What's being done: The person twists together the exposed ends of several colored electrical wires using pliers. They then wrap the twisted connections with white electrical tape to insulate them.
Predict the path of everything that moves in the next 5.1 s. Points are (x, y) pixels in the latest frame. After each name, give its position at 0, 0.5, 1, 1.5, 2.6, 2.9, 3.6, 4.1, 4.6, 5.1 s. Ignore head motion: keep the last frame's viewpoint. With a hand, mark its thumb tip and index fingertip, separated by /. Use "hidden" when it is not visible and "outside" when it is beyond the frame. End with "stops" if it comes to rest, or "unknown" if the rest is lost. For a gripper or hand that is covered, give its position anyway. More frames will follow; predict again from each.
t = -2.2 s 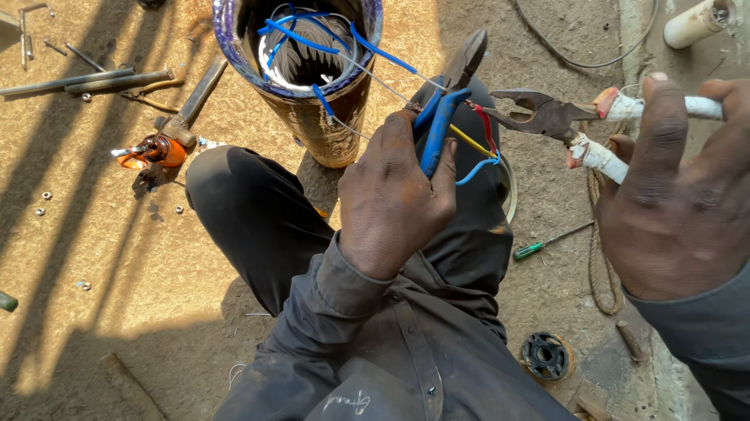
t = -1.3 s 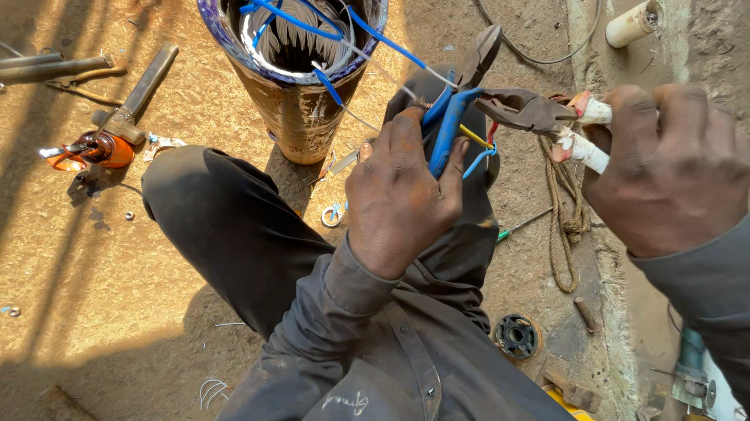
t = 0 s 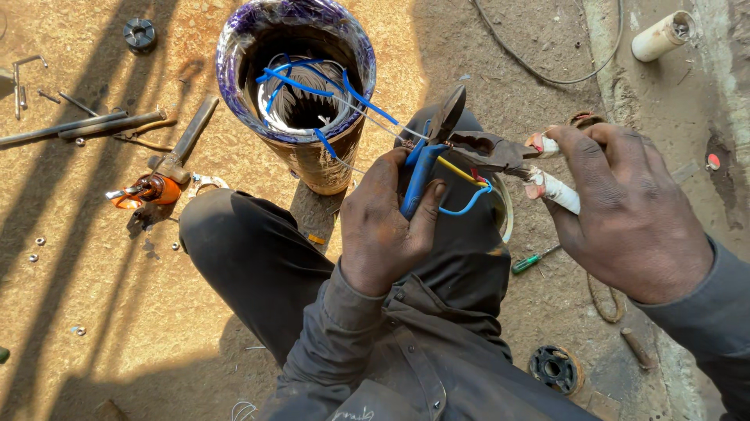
blue-handled cutting pliers: (427, 152) (429, 155) (427, 162) (416, 173) (420, 136) (419, 125) (417, 169) (409, 191) (426, 146) (430, 144)
white-handled combination pliers: (525, 161) (518, 163) (509, 181) (500, 211) (452, 324) (458, 319) stops
cable with red, yellow and blue wires: (483, 186) (486, 183) (484, 189) (480, 214) (499, 181) (503, 181) (456, 182) (450, 183) (458, 187) (466, 177)
left hand: (441, 183)/(408, 149) (441, 186)/(410, 150) (441, 193)/(410, 155) (437, 197)/(415, 154) (429, 164)/(403, 160) (424, 156)/(402, 148) (442, 149)/(380, 189) (416, 170)/(357, 200) (435, 189)/(403, 195) (438, 143)/(393, 171)
right hand: (547, 201)/(555, 125) (539, 196)/(547, 134) (528, 209)/(540, 155) (522, 220)/(493, 241) (481, 341)/(459, 297) (488, 305)/(484, 274) (445, 147)/(453, 132) (433, 158)/(447, 146) (438, 145)/(424, 152) (450, 142)/(443, 137)

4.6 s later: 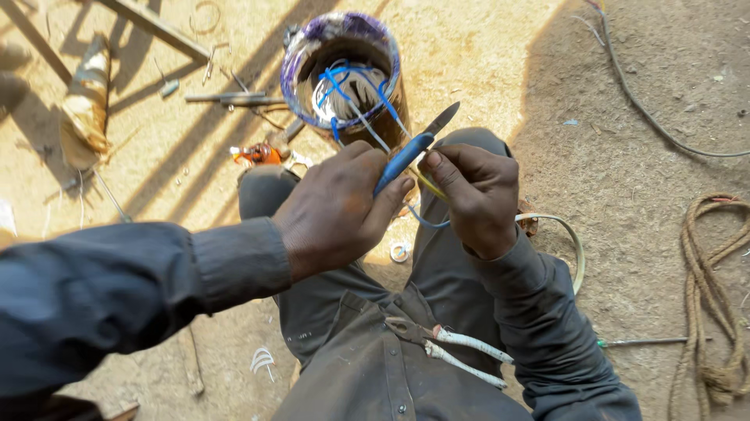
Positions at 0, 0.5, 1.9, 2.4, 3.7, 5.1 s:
blue-handled cutting pliers: (410, 152) (417, 151) (412, 145) (368, 183) (409, 79) (331, 313)
cable with red, yellow and blue wires: (438, 199) (447, 193) (448, 198) (427, 195) (446, 197) (469, 199)
left hand: (405, 190)/(383, 189) (416, 150)/(383, 168) (408, 172)/(388, 165) (399, 166)/(362, 177) (405, 107)/(389, 135) (330, 302)/(315, 295)
right hand: (433, 157)/(423, 162) (444, 157)/(440, 152) (453, 150)/(441, 163) (425, 171)/(428, 169) (448, 158)/(437, 159) (479, 139)/(491, 127)

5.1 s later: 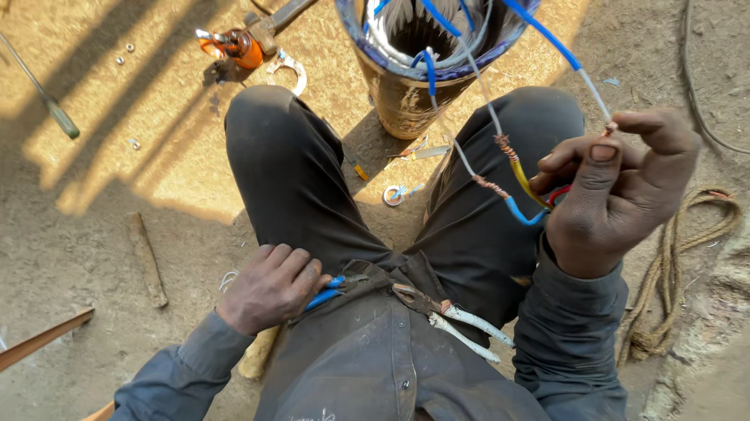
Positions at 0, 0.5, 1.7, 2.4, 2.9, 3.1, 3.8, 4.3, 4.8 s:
blue-handled cutting pliers: (334, 289) (317, 294) stops
white tape roll: (393, 195) (393, 195) (393, 195) hidden hidden hidden (397, 193) (414, 215) (438, 258)
left hand: (333, 277)/(316, 265) (479, 157)/(482, 141) (478, 125)/(452, 97) (422, 253)/(415, 206) (416, 172)/(421, 166) (402, 184)/(406, 182) (407, 180)/(409, 177) (407, 216)/(417, 183) (416, 253)/(432, 240)
right hand: (605, 144)/(619, 126) (585, 144)/(607, 131) (604, 151)/(627, 132) (459, 285)/(494, 294) (478, 236)/(488, 224) (481, 232)/(492, 222) (467, 228)/(475, 213) (425, 234)/(438, 190) (447, 237)/(446, 212)

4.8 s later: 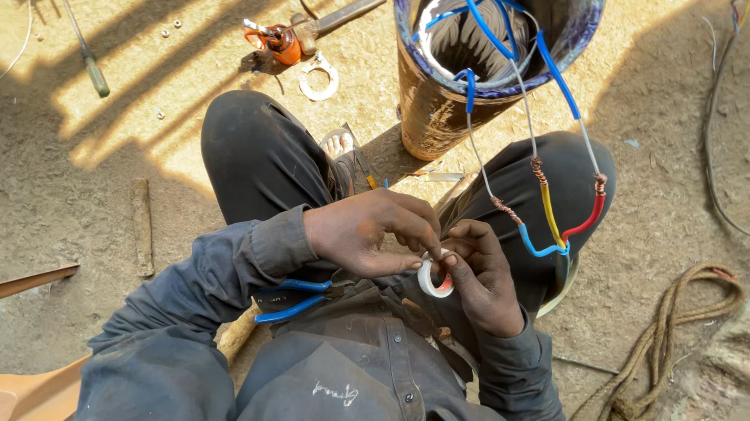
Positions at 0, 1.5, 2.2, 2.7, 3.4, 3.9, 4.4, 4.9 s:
white tape roll: (437, 276) (514, 243) (485, 147) (518, 127) (554, 37) (535, 29) (538, 7) (594, 148)
cable with red, yellow and blue wires: (562, 247) (561, 242) (639, 82) (604, 82) (574, 78) (573, 126) (540, 172) (576, 97)
left hand: (417, 265)/(436, 256) (485, 274)/(502, 261) (497, 134)/(502, 97) (506, 121)/(505, 82) (509, 78)/(520, 35) (486, 70)/(486, 57) (509, 85)/(479, 92) (502, 148)/(505, 113)
right hand: (449, 258)/(453, 234) (581, 207)/(592, 222) outside (565, 86)/(593, 24) (536, 65)/(556, 8) outside (513, 26)/(530, 40) (518, 192)/(544, 159)

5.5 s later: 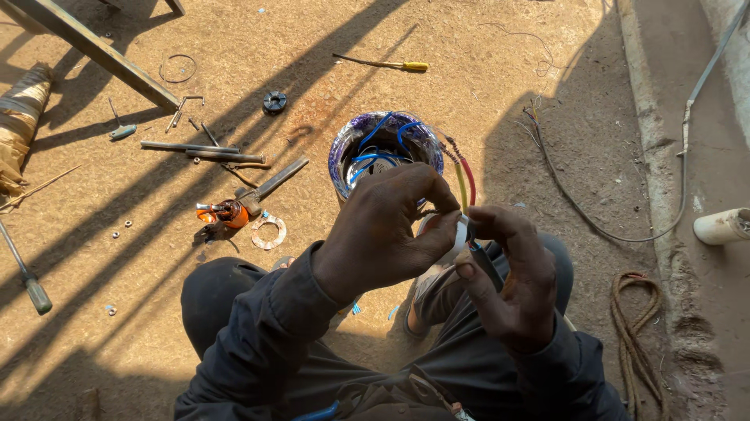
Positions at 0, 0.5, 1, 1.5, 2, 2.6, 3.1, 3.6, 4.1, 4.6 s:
white tape roll: (462, 234) (449, 123) (409, 88) (421, 136) (418, 101) (426, 152) (408, 107) (421, 150) (407, 96) (373, 106)
cable with red, yellow and blue wires: (469, 222) (466, 112) (442, 102) (441, 99) (439, 117) (442, 109) (434, 121) (437, 106) (437, 118) (432, 104)
left hand: (456, 221)/(443, 212) (421, 152)/(436, 108) (416, 122)/(420, 109) (440, 149)/(423, 110) (433, 151)/(396, 63) (449, 185)/(412, 120) (421, 154)/(403, 85) (438, 186)/(417, 117) (426, 133)/(363, 63) (409, 140)/(370, 75)
right hand: (453, 255)/(474, 213) (446, 142)/(463, 144) (428, 127)/(436, 110) (441, 119)/(441, 109) (429, 137)/(435, 122) (434, 126)/(442, 117) (426, 144)/(432, 133) (437, 124)/(440, 117) (429, 135)/(435, 127) (421, 128)/(423, 111)

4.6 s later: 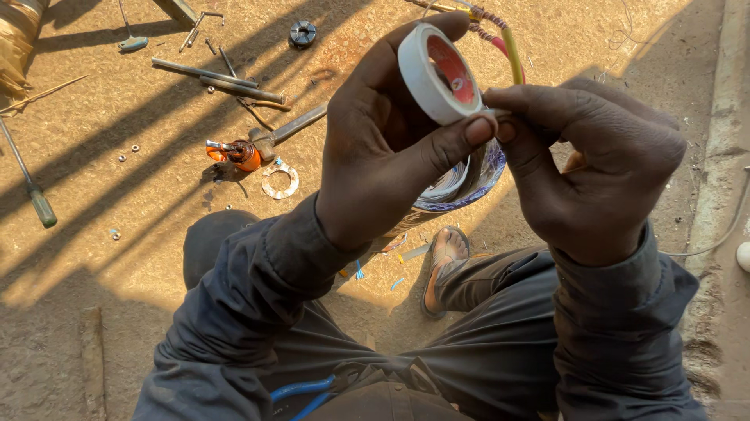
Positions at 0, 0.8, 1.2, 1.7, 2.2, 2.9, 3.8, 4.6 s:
white tape roll: (441, 75) (486, 88) (447, 159) (451, 121) (440, 119) (486, 135) (482, 123) (480, 114)
cable with red, yellow and blue wires: (518, 82) (525, 80) (518, 85) (510, 113) (527, 101) (525, 116) (525, 112) (539, 117)
left hand: (484, 136)/(445, 26) (488, 161)/(479, 50) (489, 198)/(461, 95) (471, 132)/(428, 56) (477, 188)/(451, 72) (490, 134)/(453, 72) (496, 143)/(453, 63) (501, 167)/(471, 94)
right hand: (494, 113)/(503, 90) (515, 127)/(523, 104) (501, 114)/(508, 100) (493, 132)/(497, 113) (489, 131)/(496, 111) (509, 145)/(518, 132) (498, 142)/(511, 132) (506, 137)/(517, 121)

